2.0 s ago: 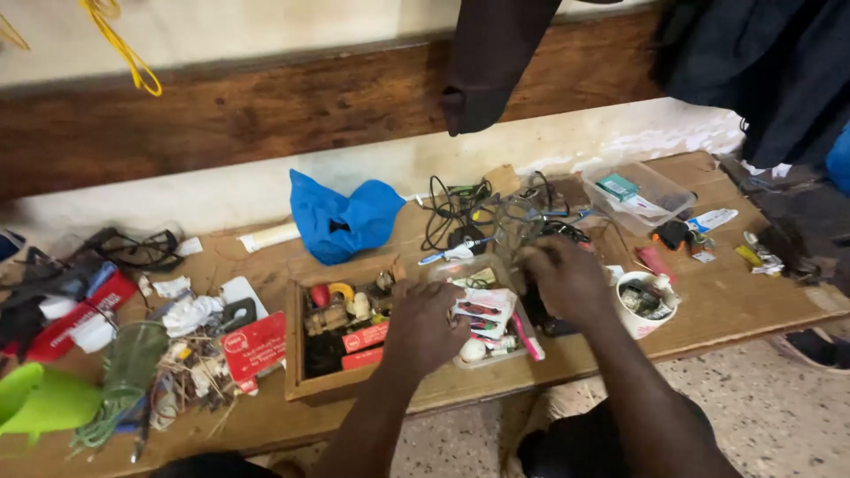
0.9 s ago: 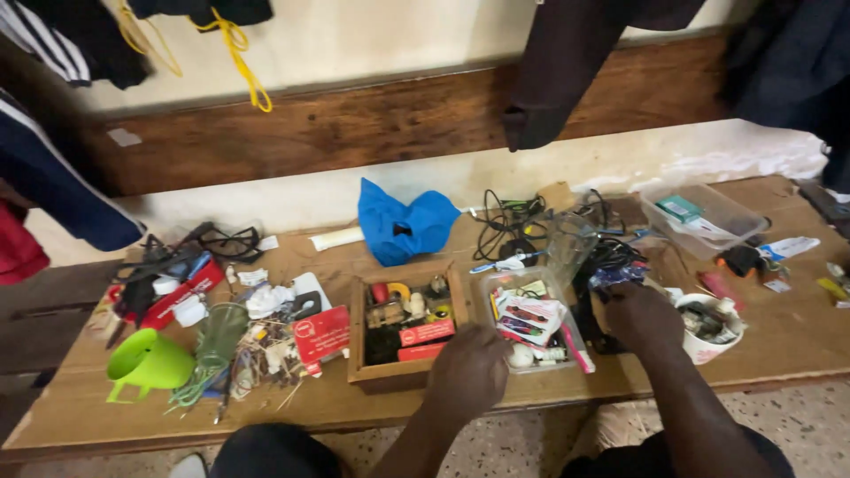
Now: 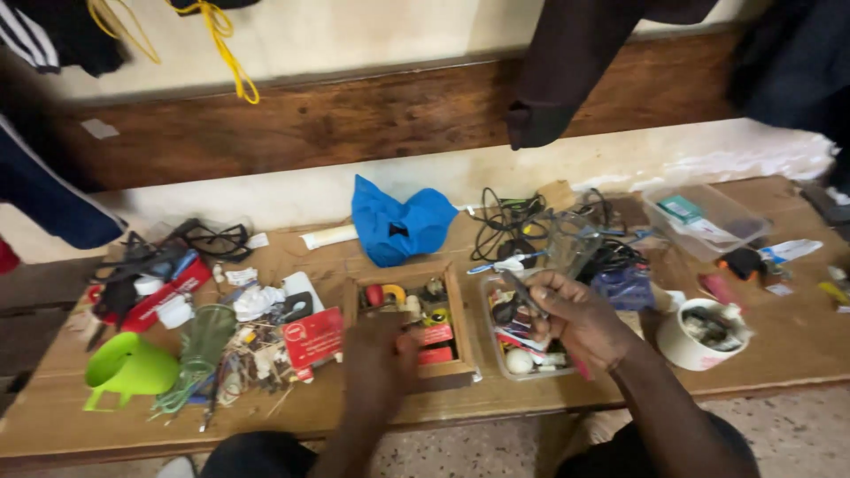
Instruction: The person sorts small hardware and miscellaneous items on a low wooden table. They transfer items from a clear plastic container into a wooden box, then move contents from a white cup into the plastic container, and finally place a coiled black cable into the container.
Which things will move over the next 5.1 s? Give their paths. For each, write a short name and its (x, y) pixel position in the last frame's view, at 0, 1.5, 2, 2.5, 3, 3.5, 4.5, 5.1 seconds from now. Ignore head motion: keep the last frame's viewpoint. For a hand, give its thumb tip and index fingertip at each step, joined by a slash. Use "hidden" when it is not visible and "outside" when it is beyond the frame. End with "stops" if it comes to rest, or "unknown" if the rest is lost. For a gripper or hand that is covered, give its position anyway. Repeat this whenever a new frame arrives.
white ball: (519, 361) (519, 361) (519, 361) (519, 361) (519, 361) (518, 350) (608, 278) (608, 278)
white printed paper packet: hidden (564, 280) (613, 283) (657, 276) stops
flat brown card: (523, 292) hidden hidden (621, 313) stops
small white tube: hidden (518, 328) (518, 328) (524, 296) (593, 287) (599, 306) stops
left hand: (399, 340)/(402, 340) (373, 299)/(370, 291) stops
right hand: (540, 295)/(530, 290) (591, 276)/(586, 285) (590, 280)/(598, 267) (524, 307)/(530, 289) (603, 276)/(606, 264) (506, 361)/(512, 338) (510, 352)/(508, 344) (607, 286)/(612, 272)

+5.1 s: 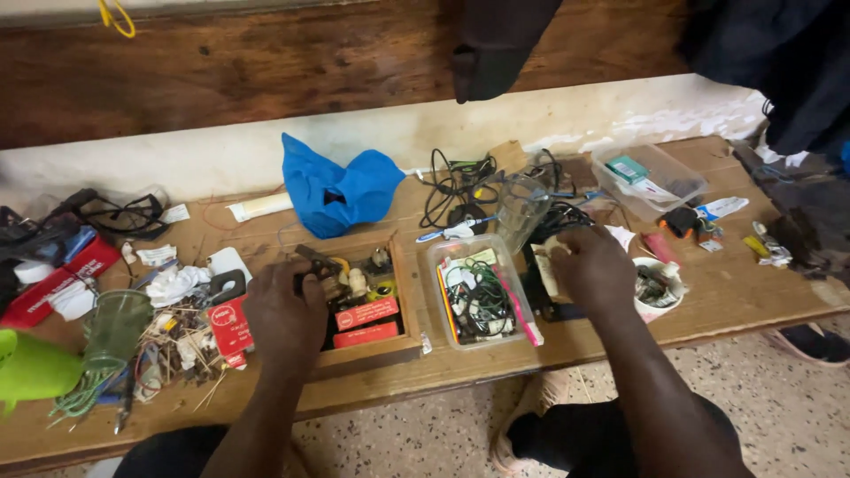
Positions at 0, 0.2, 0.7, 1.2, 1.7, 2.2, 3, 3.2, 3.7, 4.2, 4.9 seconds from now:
pale yellow paper slip: (481, 258) (481, 258) (488, 253) (497, 248) (507, 241) (567, 251) stops
small pale card: hidden hidden hidden hidden hidden hidden (495, 276) (489, 280) (605, 240) hidden hidden
small white wrapper: hidden hidden hidden hidden hidden hidden (464, 281) (464, 281) (464, 281) (459, 277) (517, 280)
right hand: (555, 252)/(560, 238) (498, 264)/(498, 254) (482, 261)/(482, 259) (481, 265)/(477, 259) (531, 259)/(520, 255) (478, 274)/(474, 258) (500, 276)/(501, 268) (489, 285)/(492, 278) (587, 233)/(591, 226) (451, 287)/(460, 275) (514, 263)/(509, 271)

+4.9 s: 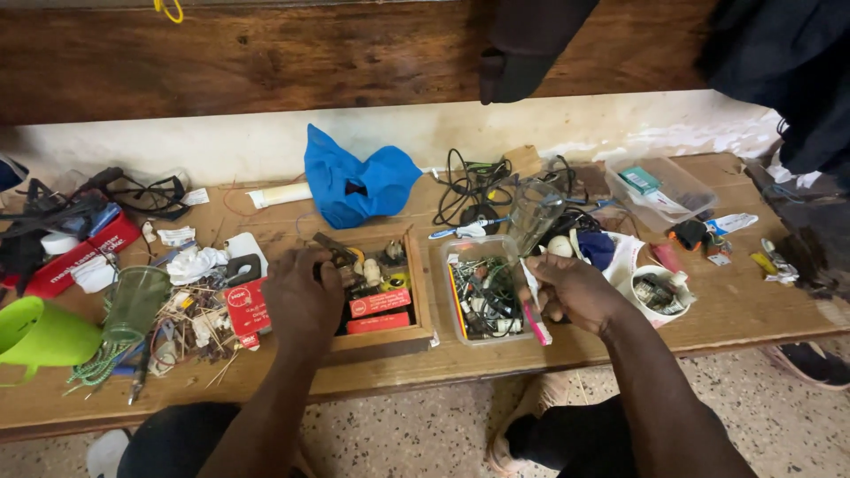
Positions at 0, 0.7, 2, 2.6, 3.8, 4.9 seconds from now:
pink toothbrush: (534, 319) (534, 319) (534, 319) (534, 319) (534, 319) (505, 281)
tangle of green and black wires: (490, 289) (490, 289) (481, 285) (583, 226) (577, 244) (556, 251)
small white wrapper: (530, 281) (547, 262) hidden hidden hidden hidden
right hand: (528, 264)/(522, 271) (554, 260)/(551, 262) (489, 273)/(487, 277) (616, 219)/(623, 222) (634, 217)/(628, 200) (514, 304)/(520, 306)

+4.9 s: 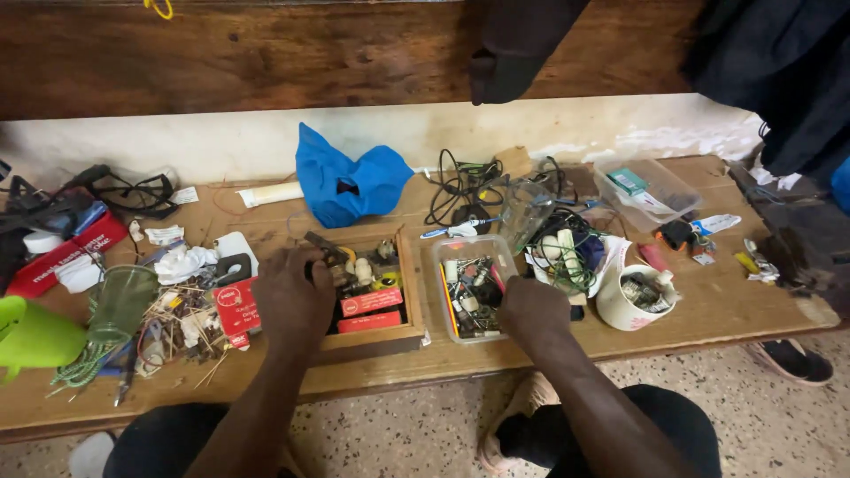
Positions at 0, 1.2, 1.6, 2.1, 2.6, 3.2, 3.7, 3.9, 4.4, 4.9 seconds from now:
pink toothbrush: (499, 280) (567, 165) (510, 196) stops
blue and white toothbrush: (454, 230) (454, 230) (454, 230) (434, 232) (425, 212) (540, 177) (496, 192) (494, 189) (530, 190) (544, 200)
right hand: (507, 303)/(514, 305) (565, 186)/(562, 173) (537, 191)/(534, 183) (434, 233)/(441, 218) (434, 239)/(427, 208) (597, 184)/(595, 177) (543, 199)/(534, 187) (540, 199)/(525, 187) (534, 195)/(547, 174) (481, 314)/(471, 296)

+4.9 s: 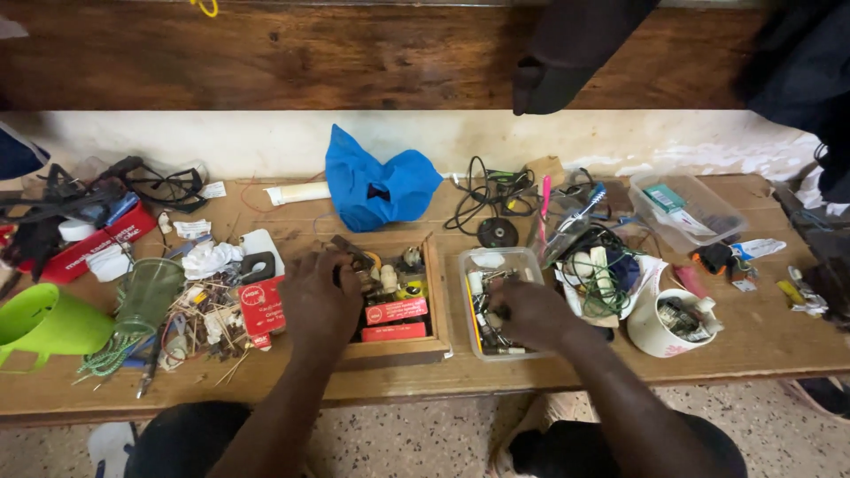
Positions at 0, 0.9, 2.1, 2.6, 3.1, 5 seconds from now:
left hand: (346, 269)/(344, 265) (344, 267)/(345, 263) (349, 283)/(348, 274) (346, 287)/(349, 275) (362, 309)/(364, 288) (9, 269)/(2, 269)
right hand: (505, 329)/(495, 310) (512, 314)/(515, 320) unknown

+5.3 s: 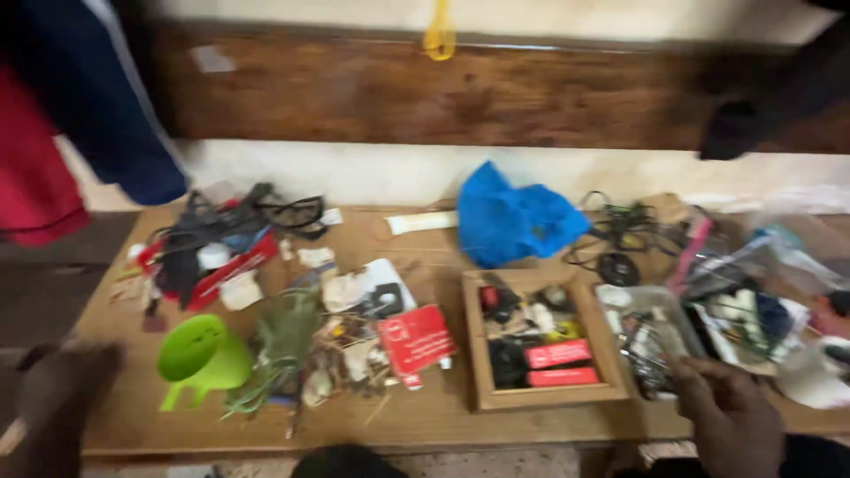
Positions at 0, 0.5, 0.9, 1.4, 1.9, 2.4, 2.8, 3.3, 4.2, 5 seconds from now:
clear plastic container of small hardware: (648, 341) (648, 341) (648, 341) (660, 377) (665, 369) (626, 397) (612, 403) (615, 388) (675, 330) (574, 318)
flat translucent grey strip: (673, 348) (735, 357) (690, 373) (687, 371) (684, 369) stops
right hand: (683, 368)/(682, 369) (757, 370)/(746, 372) (693, 393)/(687, 393) (710, 420)/(698, 405) (722, 442)/(697, 367) (659, 471)/(642, 383) outside/(621, 394) (651, 456)/(627, 386) (696, 400)/(697, 344) (601, 383)/(604, 340)

